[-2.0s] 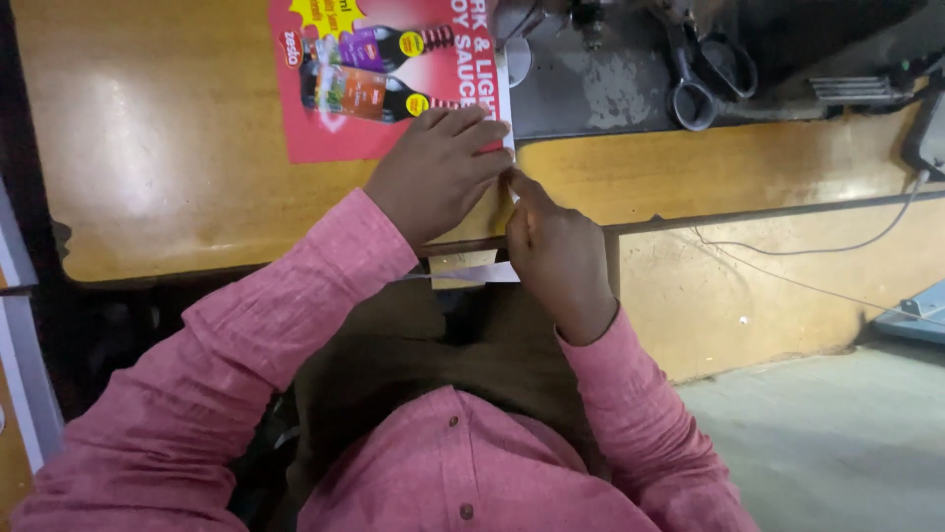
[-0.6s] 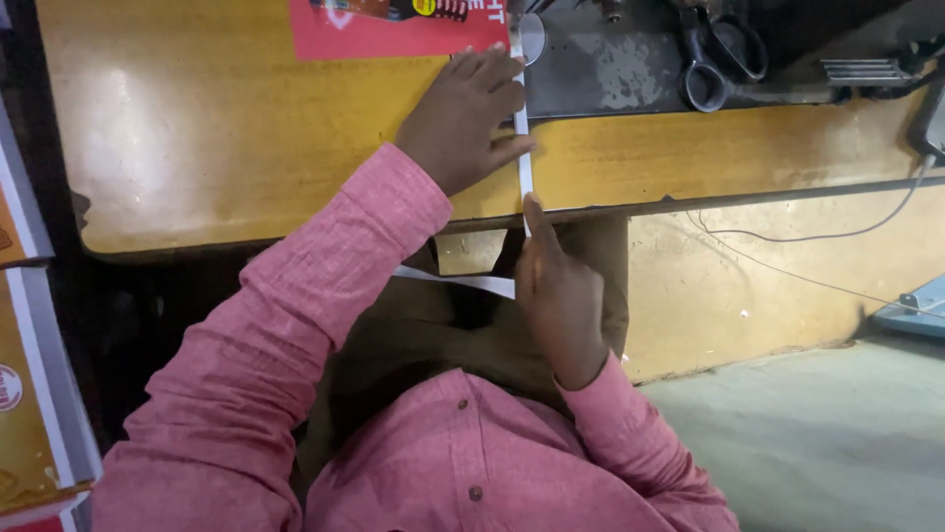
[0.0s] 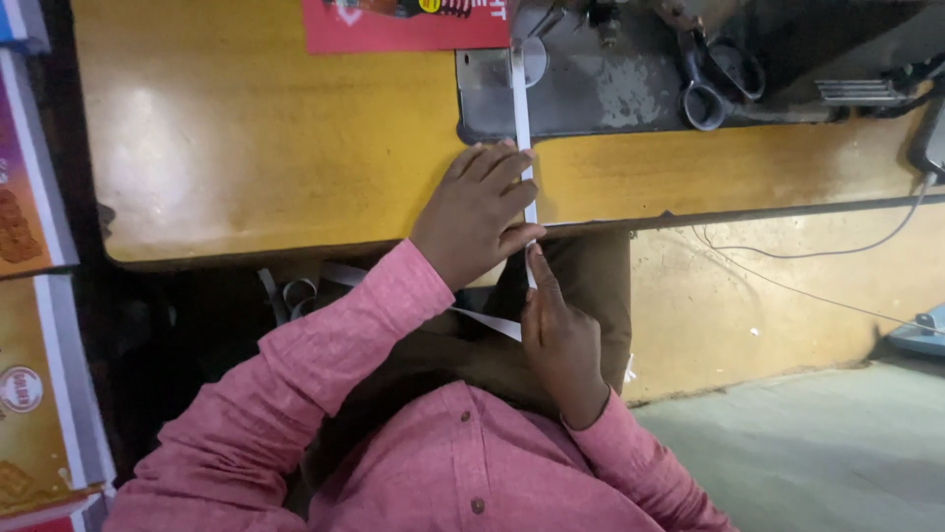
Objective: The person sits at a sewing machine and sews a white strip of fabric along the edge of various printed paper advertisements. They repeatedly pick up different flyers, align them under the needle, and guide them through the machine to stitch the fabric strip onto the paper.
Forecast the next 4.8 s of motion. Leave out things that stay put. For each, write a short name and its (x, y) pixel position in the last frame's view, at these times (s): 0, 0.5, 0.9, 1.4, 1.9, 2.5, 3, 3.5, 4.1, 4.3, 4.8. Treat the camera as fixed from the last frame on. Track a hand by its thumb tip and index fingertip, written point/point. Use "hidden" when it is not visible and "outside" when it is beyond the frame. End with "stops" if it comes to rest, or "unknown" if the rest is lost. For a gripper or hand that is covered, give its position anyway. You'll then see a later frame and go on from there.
white fabric strip: (530, 204) (524, 189) (524, 188) (523, 180) (522, 158) (528, 152) (517, 149) (524, 134) (540, 141) (545, 147) (538, 173)
black-handled scissors: (713, 64) (713, 64) (713, 64) (713, 64) (713, 64) (713, 64) (697, 82) (660, 34) outside outside (700, 97)
left hand: (549, 230)/(534, 189) (548, 221)/(534, 175) (543, 203)/(532, 167) (541, 183)/(528, 155) (522, 145)/(528, 137) (515, 120)/(516, 116) outside outside outside outside outside
right hand: (529, 295)/(526, 245) (534, 283)/(532, 236) (534, 271)/(531, 222) (533, 251)/(531, 204) (533, 197)/(526, 155) (535, 176)/(527, 136) (694, 102)/(693, 57) (667, 116)/(681, 127) (725, 54)/outside (749, 34)/outside (684, 120)/(686, 104)

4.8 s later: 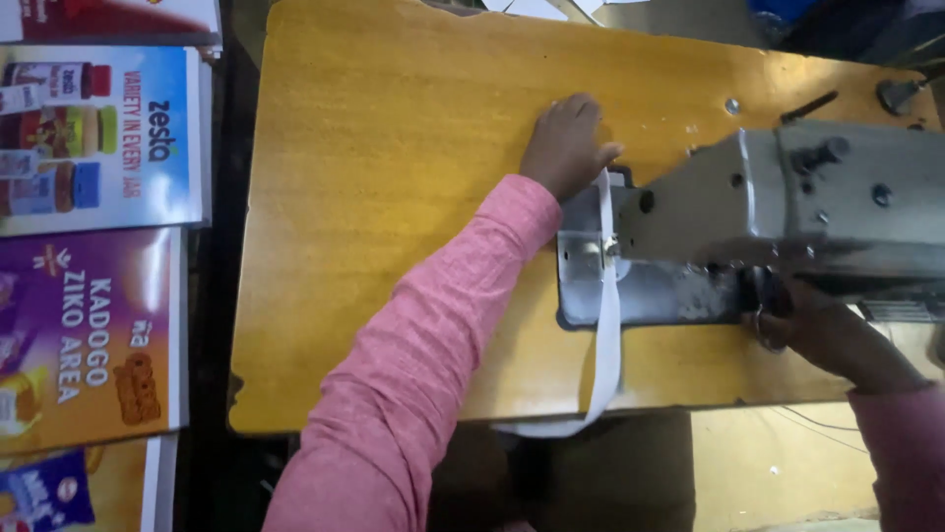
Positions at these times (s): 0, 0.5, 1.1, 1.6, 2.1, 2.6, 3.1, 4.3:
white fabric strip: (608, 340) (579, 372) (605, 427) (601, 371) (593, 338) (591, 356) (596, 361) (606, 351)
black-handled scissors: (765, 300) (798, 316) stops
left hand: (622, 146)/(600, 123) (622, 481)/(582, 475) outside outside/(586, 519) (639, 369)/(636, 311) (624, 367)/(620, 322) (642, 411)/(621, 366) (516, 253)/(509, 222)
right hand: (752, 318)/(751, 302) (666, 433)/(667, 400) (645, 458)/(627, 410) (640, 444)/(641, 391) (621, 441)/(626, 392) (621, 452)/(628, 411) (630, 481)/(627, 430) (625, 462)/(621, 417)

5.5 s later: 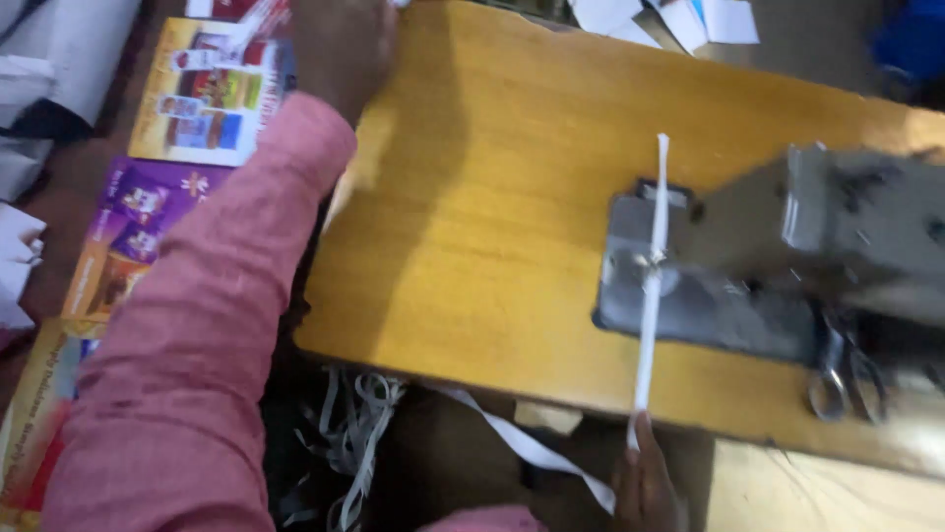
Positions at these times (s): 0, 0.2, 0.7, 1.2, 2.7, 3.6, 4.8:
white fabric strip: (644, 377) (644, 390) (654, 443) (646, 424) (646, 334) (638, 392) (638, 423)
red and white sachet flyer: (266, 21) (452, 186) (555, 357) (555, 343) (577, 199) stops
blue and yellow Zesta flyer: (210, 95) (210, 95) (210, 95) (210, 95) hidden (216, 100) (503, 311)
left hand: (404, 30)/(391, 51) (527, 237)/(517, 234) (643, 473)/(629, 452) (648, 422)/(662, 382) (640, 313)/(642, 308) (352, 185)/(329, 150) (588, 409)/(587, 401)
right hand: (633, 455)/(641, 416) (633, 465)/(639, 422) (657, 483)/(659, 432) (630, 495)/(642, 445) (651, 359)/(646, 323) (624, 480)/(635, 432) (635, 487)/(639, 435)

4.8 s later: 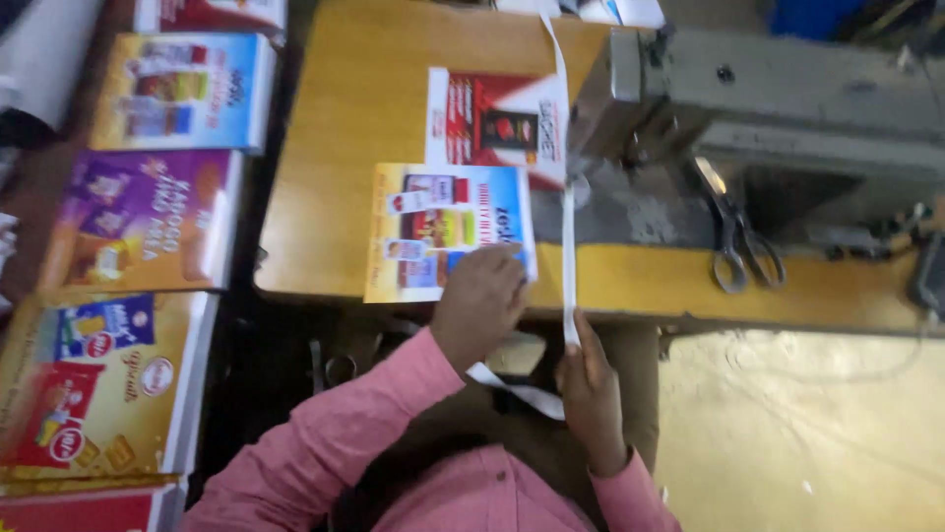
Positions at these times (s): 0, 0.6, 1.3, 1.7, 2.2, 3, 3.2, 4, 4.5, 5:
white fabric strip: (570, 296) (577, 306) (579, 306) (589, 298) (581, 297) (587, 302) (586, 304) (576, 278) (571, 253) (570, 227)
blue and yellow Zesta flyer: (449, 232) (509, 250) (510, 262) (528, 254) (513, 261) (532, 254) (530, 254) (509, 221) (503, 190) (500, 156)
left hand: (520, 278)/(518, 272) (568, 302)/(559, 293) (572, 275)/(580, 240) (577, 263)/(588, 237) (574, 263)/(581, 242) (584, 290)/(584, 249) (584, 296)/(579, 254) (584, 261)/(572, 226) (557, 259)/(572, 254) (555, 216)/(567, 214)
right hand: (573, 344)/(576, 310) (583, 348)/(584, 309) (580, 345)/(583, 304) (587, 356)/(593, 316) (583, 356)/(581, 310) (587, 362)/(594, 322) (584, 360)/(590, 323) (578, 327)/(577, 282) (575, 301)/(569, 265) (577, 250)/(568, 228)

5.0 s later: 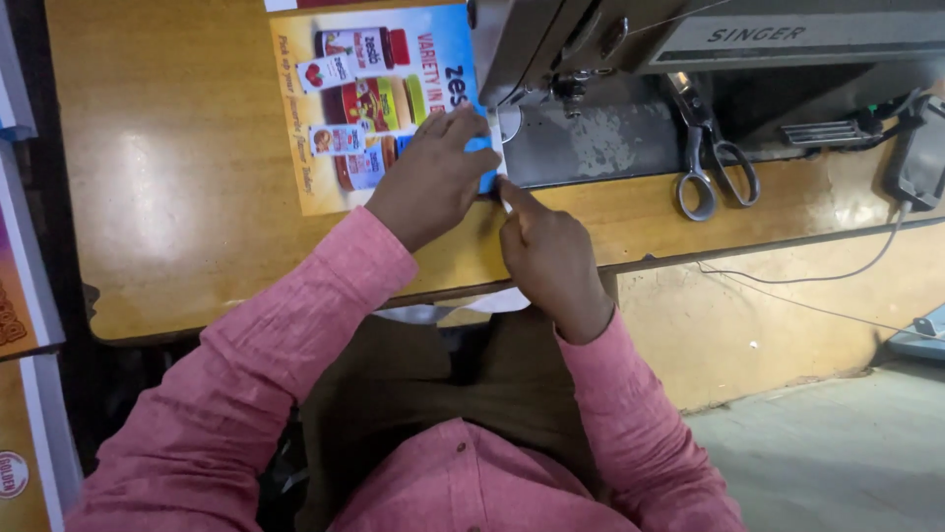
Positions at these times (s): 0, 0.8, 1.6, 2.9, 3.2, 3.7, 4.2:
white fabric strip: (502, 185) (512, 245) (513, 266) (498, 267) (498, 272) (501, 271) (508, 269)
blue and yellow Zesta flyer: (384, 108) (382, 109) (371, 82) stops
purple and orange Kadogo flyer: (12, 251) (12, 251) (12, 251) (12, 251) (12, 251) outside (39, 155)
left hand: (480, 171)/(496, 165) (481, 194)/(506, 183) (519, 249)/(506, 217) (51, 358)/outside (74, 438)/(6, 460) (59, 312)/(11, 315) (55, 261)/(69, 268)
right hand: (513, 218)/(500, 185) (533, 319)/(522, 265) (519, 341)/(508, 287) stops

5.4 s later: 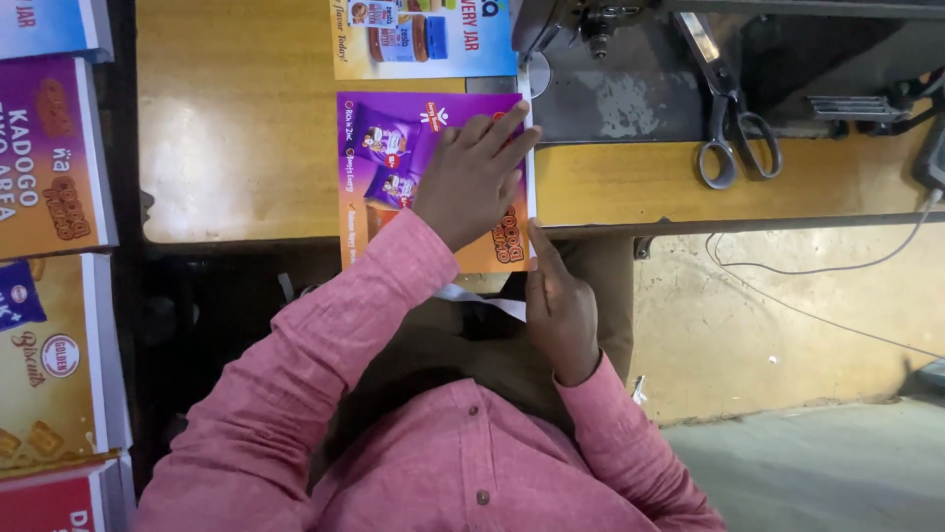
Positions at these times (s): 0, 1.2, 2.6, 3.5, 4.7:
white fabric strip: (532, 214) (532, 194) (521, 132) (523, 207) (523, 208)
purple and orange Kadogo flyer: (436, 183) (430, 134) (423, 33) (422, 50) (410, 35)
left hand: (518, 176)/(537, 138) (533, 171)/(527, 142) (507, 105)/(513, 102) (531, 174)/(521, 146) (516, 208)/(511, 176)
right hand: (533, 263)/(527, 219) (537, 256)/(535, 210) (530, 146)/(519, 117) (532, 284)/(525, 232) (517, 274)/(520, 224)

